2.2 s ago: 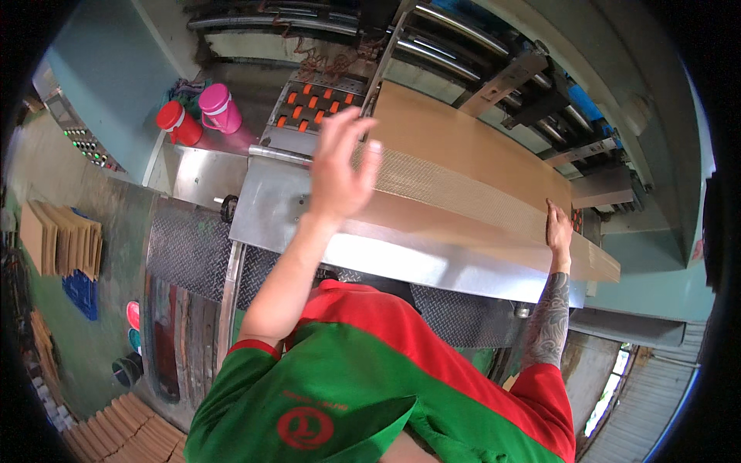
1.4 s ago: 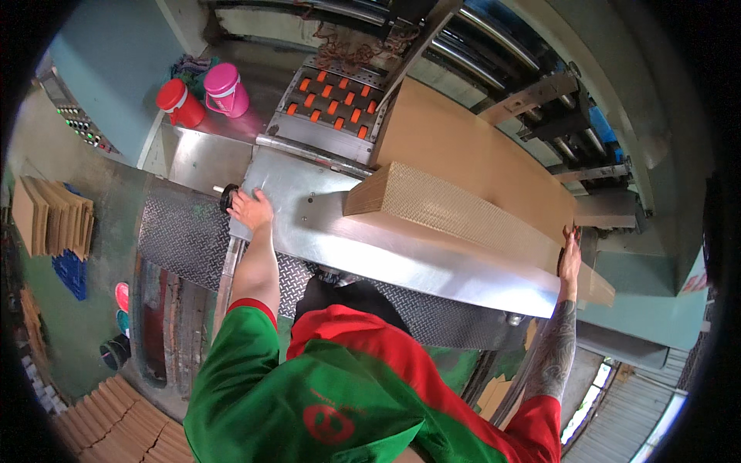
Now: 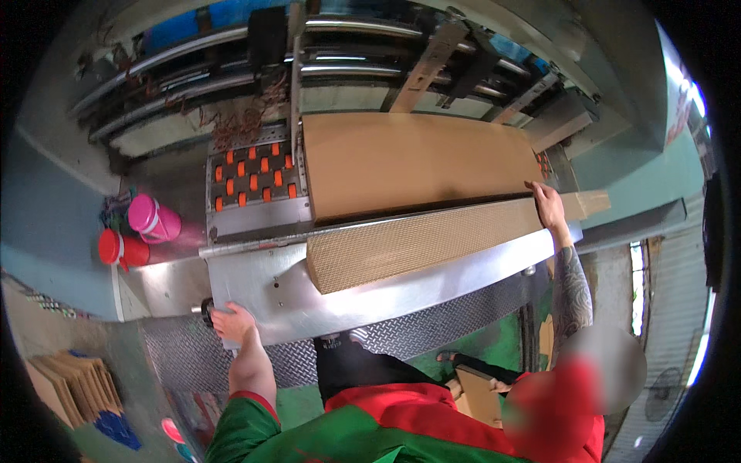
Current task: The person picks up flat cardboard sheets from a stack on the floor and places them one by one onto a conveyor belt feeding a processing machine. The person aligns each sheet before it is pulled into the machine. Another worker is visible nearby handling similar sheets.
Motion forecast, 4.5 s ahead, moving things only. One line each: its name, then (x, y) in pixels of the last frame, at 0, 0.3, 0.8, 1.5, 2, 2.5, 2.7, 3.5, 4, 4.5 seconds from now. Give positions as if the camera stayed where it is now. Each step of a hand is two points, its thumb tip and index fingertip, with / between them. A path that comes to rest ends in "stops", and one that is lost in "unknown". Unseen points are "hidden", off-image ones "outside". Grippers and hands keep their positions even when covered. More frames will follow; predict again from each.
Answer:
thick stack of cardboard sheets: (446, 237) (450, 234) (448, 236) (446, 240) (452, 243) (452, 241) (451, 243) (451, 245) (441, 242) (431, 239)

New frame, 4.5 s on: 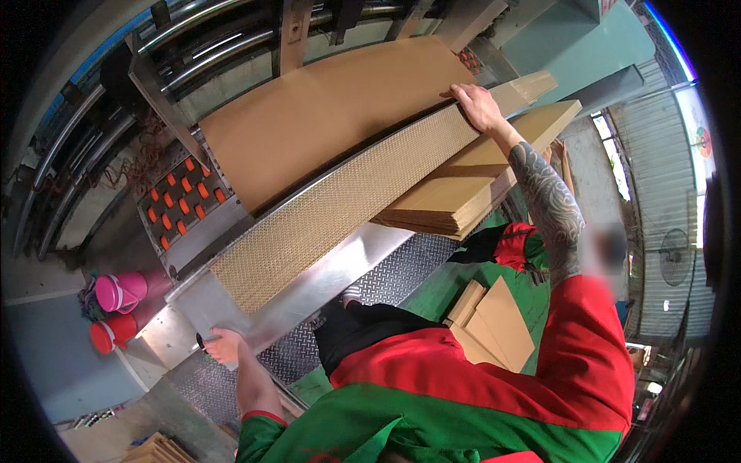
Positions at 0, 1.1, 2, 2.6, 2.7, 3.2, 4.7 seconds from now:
thick stack of cardboard sheets: (365, 185) (408, 132) (400, 154) (367, 177) (363, 175) (370, 173) (381, 184)
thin stack of cardboard sheets: (475, 174) (494, 148) (446, 199) (410, 231) (409, 230) (414, 227) (399, 214)
left hand: (210, 329)/(204, 343) (423, 209)/(400, 185) (321, 309)/(303, 292) (256, 361)/(250, 316) (245, 368)/(256, 316) (257, 349)/(265, 328) (225, 337)/(210, 286)
right hand: (454, 88)/(448, 95) (429, 91)/(426, 95) (441, 112)/(442, 105) (451, 110)/(446, 100) (451, 109)/(446, 99) (450, 111)/(445, 100) (454, 115)/(447, 106)

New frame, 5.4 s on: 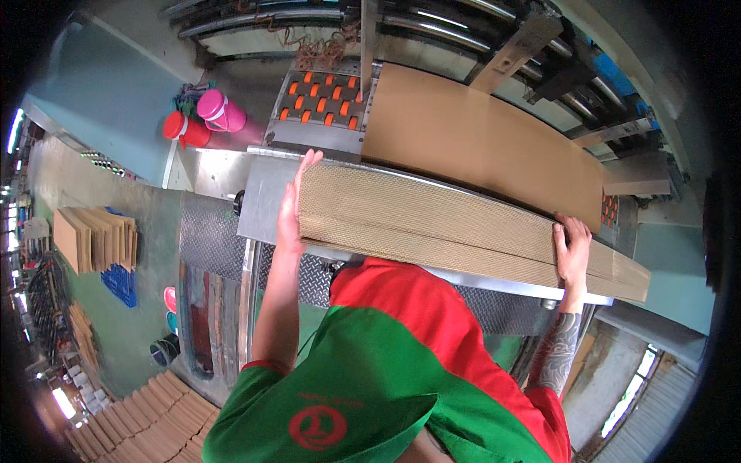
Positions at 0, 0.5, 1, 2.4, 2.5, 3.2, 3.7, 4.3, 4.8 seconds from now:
thick stack of cardboard sheets: (463, 216) (446, 207) (425, 205) (420, 204) (421, 204) (424, 208) (425, 208) (419, 205) (442, 219)
thin stack of cardboard sheets: (457, 249) (437, 243) (419, 240) (415, 239) (415, 239) (419, 244) (420, 244) (413, 243) (431, 259)
left hand: (285, 179)/(310, 153) (286, 180)/(316, 153) (288, 180)/(320, 154) (289, 189)/(316, 153) (289, 189)/(316, 153) (293, 191)/(315, 155) (293, 191)/(320, 158) (291, 193)/(323, 159) (323, 248)/(313, 175)
right hand: (557, 226)/(561, 215) (415, 264)/(436, 179) (412, 266)/(425, 186) (397, 259)/(410, 197) (397, 259)/(411, 197) (397, 264)/(410, 198) (395, 267)/(419, 186) (390, 265)/(418, 186) (396, 273)/(417, 189)

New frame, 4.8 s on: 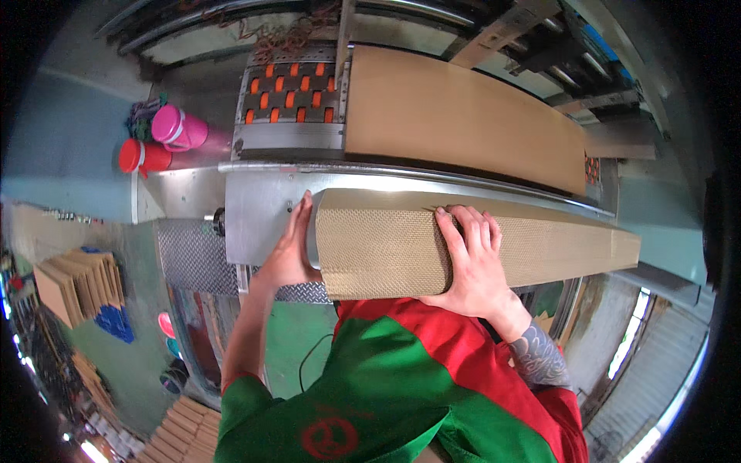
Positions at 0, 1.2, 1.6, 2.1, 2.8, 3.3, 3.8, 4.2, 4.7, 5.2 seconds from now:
thick stack of cardboard sheets: (463, 231) (491, 167) (528, 177) (535, 123) (516, 106) hidden hidden hidden hidden hidden
thin stack of cardboard sheets: (457, 275) (472, 237) (523, 251) (534, 188) (529, 158) (524, 139) (498, 131) (498, 131) (497, 135) (506, 135)
left hand: (332, 272)/(307, 196) (318, 197)/(304, 168) (313, 196)/(304, 170) (292, 171)/(299, 162) (334, 111)/(339, 119) (322, 80)/(332, 91) (297, 161)/(309, 159) (343, 138)/(355, 133) (326, 143)/(338, 137) (326, 143)/(334, 139)
right hand: (423, 295)/(441, 210) (619, 304)/(619, 298) (545, 249)/(542, 226) (543, 246)/(535, 226) (562, 213)/(545, 212) (559, 193)/(545, 193) (548, 178)/(537, 171) (547, 174)/(536, 168) (552, 189)/(540, 176) (558, 186)/(550, 174)

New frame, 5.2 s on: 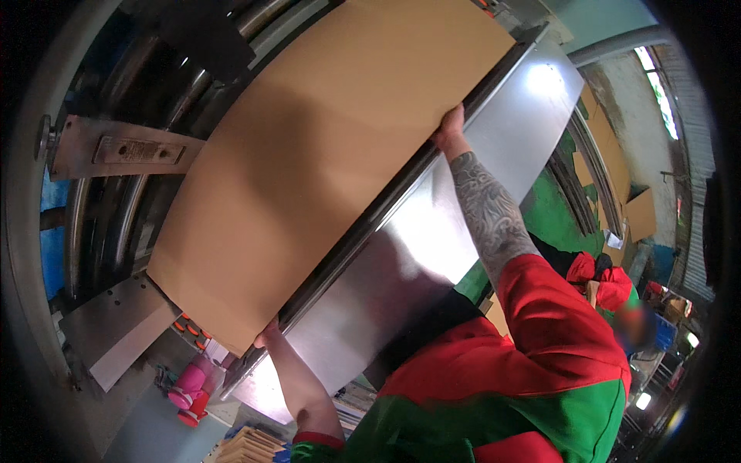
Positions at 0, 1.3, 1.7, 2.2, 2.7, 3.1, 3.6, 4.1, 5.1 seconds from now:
thin stack of cardboard sheets: (324, 156) (301, 158) (291, 144) stops
left hand: (242, 331)/(245, 311) (242, 324)/(249, 304) (391, 342)/(382, 326) (315, 364)/(305, 356) (335, 364)/(334, 350) (355, 377)/(356, 344) (339, 427)/(369, 410) (277, 451)/(285, 437) outside/(272, 448)
right hand: (457, 93)/(434, 88) (460, 73)/(443, 75) (407, 239)/(398, 240) (432, 317)/(435, 304) (447, 353)/(451, 348) (477, 346)/(485, 335) (557, 351)/(594, 343) (477, 377)/(480, 373) (450, 370)/(445, 361)

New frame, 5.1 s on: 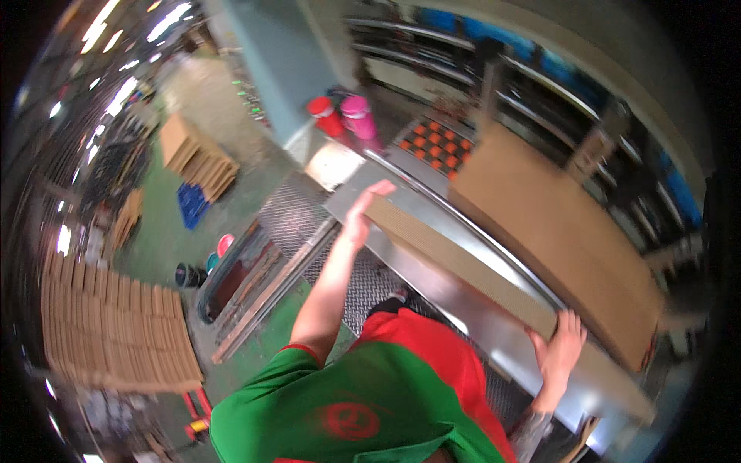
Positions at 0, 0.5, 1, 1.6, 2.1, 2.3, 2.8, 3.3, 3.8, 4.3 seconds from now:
thin stack of cardboard sheets: (498, 289) (443, 276) (438, 247) (384, 175) (469, 238) (470, 238) (474, 240) (476, 240) (390, 198) (404, 201)
left hand: (369, 193)/(385, 183) (385, 202)/(401, 187) (408, 202)/(419, 211) (369, 157)/(398, 151) (363, 152)/(394, 140) (362, 148)/(391, 136) (362, 157)/(389, 139) (374, 153)/(404, 140) (371, 147)/(401, 132) (397, 172)/(409, 165)
right hand: (530, 334)/(558, 317) (538, 338)/(571, 315) (544, 333)/(585, 323) (526, 299)/(564, 286) (529, 299)/(567, 283) stops

